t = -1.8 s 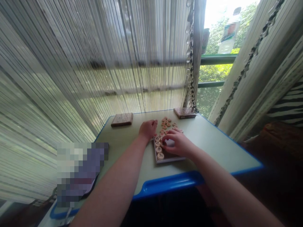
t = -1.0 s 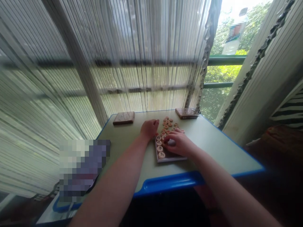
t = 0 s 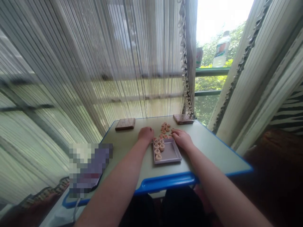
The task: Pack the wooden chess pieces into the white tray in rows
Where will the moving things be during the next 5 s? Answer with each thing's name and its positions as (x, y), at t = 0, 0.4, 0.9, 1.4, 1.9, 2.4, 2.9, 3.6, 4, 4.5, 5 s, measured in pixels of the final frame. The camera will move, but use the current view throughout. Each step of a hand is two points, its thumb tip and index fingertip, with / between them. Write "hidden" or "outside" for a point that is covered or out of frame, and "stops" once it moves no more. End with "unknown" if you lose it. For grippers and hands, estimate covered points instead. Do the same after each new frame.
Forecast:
round wooden chess piece: hidden (174, 134) (175, 134) (173, 138) (171, 149) (169, 155) (169, 154) (167, 153) stops
left hand: (152, 130)/(152, 130) (155, 132)/(157, 132) (154, 129)/(157, 128) (151, 131)/(155, 130) (151, 128)/(156, 127) (152, 127)/(155, 129) (153, 127)/(155, 129) (153, 131)/(155, 124) (146, 138)/(147, 130) (149, 139)/(150, 134) (147, 139)/(151, 140)
right hand: (174, 133)/(171, 133) (175, 135)/(173, 133) (176, 135)/(174, 134) (174, 138)/(171, 138) (172, 149)/(169, 148) (173, 154)/(169, 152) (171, 153)/(169, 150) (170, 152)/(170, 151) (169, 154)/(169, 152) (168, 154)/(168, 153) (174, 151)/(169, 152)

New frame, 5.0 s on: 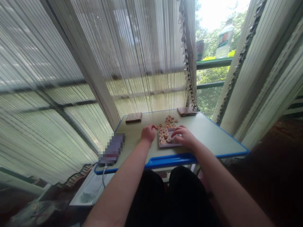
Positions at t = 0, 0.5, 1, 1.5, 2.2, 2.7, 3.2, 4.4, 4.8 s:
round wooden chess piece: hidden hidden hidden hidden hidden (155, 128) (160, 124) (165, 120) (171, 122)
left hand: (152, 128)/(156, 129) (153, 128)/(156, 129) (153, 129)/(156, 130) (154, 128)/(157, 130) (154, 128)/(157, 130) (153, 127)/(152, 125) (161, 123)/(159, 122) (166, 120)/(166, 120) (172, 121)/(173, 120)
right hand: (175, 137)/(171, 138) (172, 139)/(169, 141) (173, 138)/(169, 140) (172, 139)/(167, 141) (171, 139)/(169, 140) (174, 136)/(169, 132) (169, 134)/(168, 133) (169, 134)/(170, 134) (170, 129)/(171, 131)

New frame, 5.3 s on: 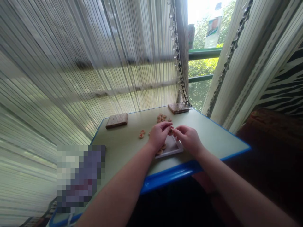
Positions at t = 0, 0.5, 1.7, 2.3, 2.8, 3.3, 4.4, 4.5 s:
round wooden chess piece: (171, 129) (175, 129) (170, 129) (170, 130) (165, 146) (163, 146) (161, 141) (161, 141)
left hand: (171, 126)/(173, 124) (173, 133)/(176, 127) (171, 134)/(173, 130) (171, 134)/(173, 129) (149, 124)/(152, 123) (148, 125)/(150, 126) (151, 127)/(152, 128) (151, 126)/(152, 128)
right hand: (174, 130)/(174, 134) (176, 127)/(176, 131) (172, 134)/(170, 129) (172, 134)/(171, 130) (166, 148)/(166, 143) (165, 148)/(164, 145) (168, 148)/(165, 142) (168, 152)/(167, 141)

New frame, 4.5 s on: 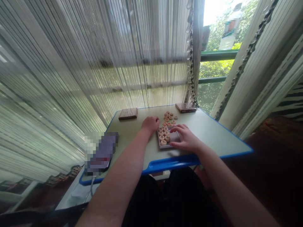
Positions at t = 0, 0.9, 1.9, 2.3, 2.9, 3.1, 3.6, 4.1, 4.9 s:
round wooden chess piece: hidden hidden hidden hidden hidden (179, 119) (175, 119) (172, 121) (171, 120)
left hand: (158, 121)/(159, 122) (156, 120)/(157, 122) (155, 117)/(156, 119) (159, 118)/(161, 120) (158, 119)/(159, 120) (162, 120)/(163, 122) (165, 120)/(166, 120) (172, 124)/(173, 119) (171, 122)/(170, 119)
right hand: (171, 143)/(171, 134) (168, 139)/(174, 137) (175, 119)/(172, 120) (177, 122)/(175, 122) (178, 123)/(178, 122) (178, 126)/(179, 125) (175, 122)/(175, 120) (173, 121)/(173, 121) (171, 123)/(170, 119)

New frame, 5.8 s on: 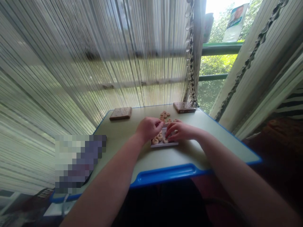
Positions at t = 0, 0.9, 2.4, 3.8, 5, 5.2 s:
round wooden chess piece: (166, 140) (162, 142) (160, 143) (160, 143) hidden hidden
round wooden chess piece: hidden hidden (165, 125) (165, 123) (157, 136) (158, 138)
left hand: (163, 124)/(160, 129) (158, 143)/(150, 142) (157, 128)/(150, 132) (166, 127)/(165, 123) (148, 130)/(149, 129) (148, 130)/(149, 130)
right hand: (168, 141)/(166, 139) (165, 142)/(164, 138) (166, 129)/(166, 128) (166, 127)/(168, 124) (158, 141)/(157, 137) (157, 141)/(157, 140)

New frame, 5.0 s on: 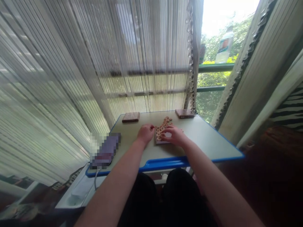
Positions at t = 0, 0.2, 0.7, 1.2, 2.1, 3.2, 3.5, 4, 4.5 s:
round wooden chess piece: (162, 134) (163, 135) (163, 128) (165, 125) (165, 127) (164, 137) stops
left hand: (155, 129)/(155, 129) (155, 130)/(156, 130) (162, 130)/(161, 131) (164, 129)/(164, 123) (164, 131)/(167, 125) (161, 136)/(165, 140) (160, 136)/(164, 140) (160, 135)/(165, 136) (158, 134)/(163, 134)
right hand: (163, 138)/(162, 135) (162, 138)/(162, 137) (165, 128)/(164, 130) (167, 126)/(165, 127) (167, 131)/(165, 127) (164, 141)/(163, 139) (165, 140)/(164, 140) (167, 136)/(165, 137) (168, 136)/(166, 136)

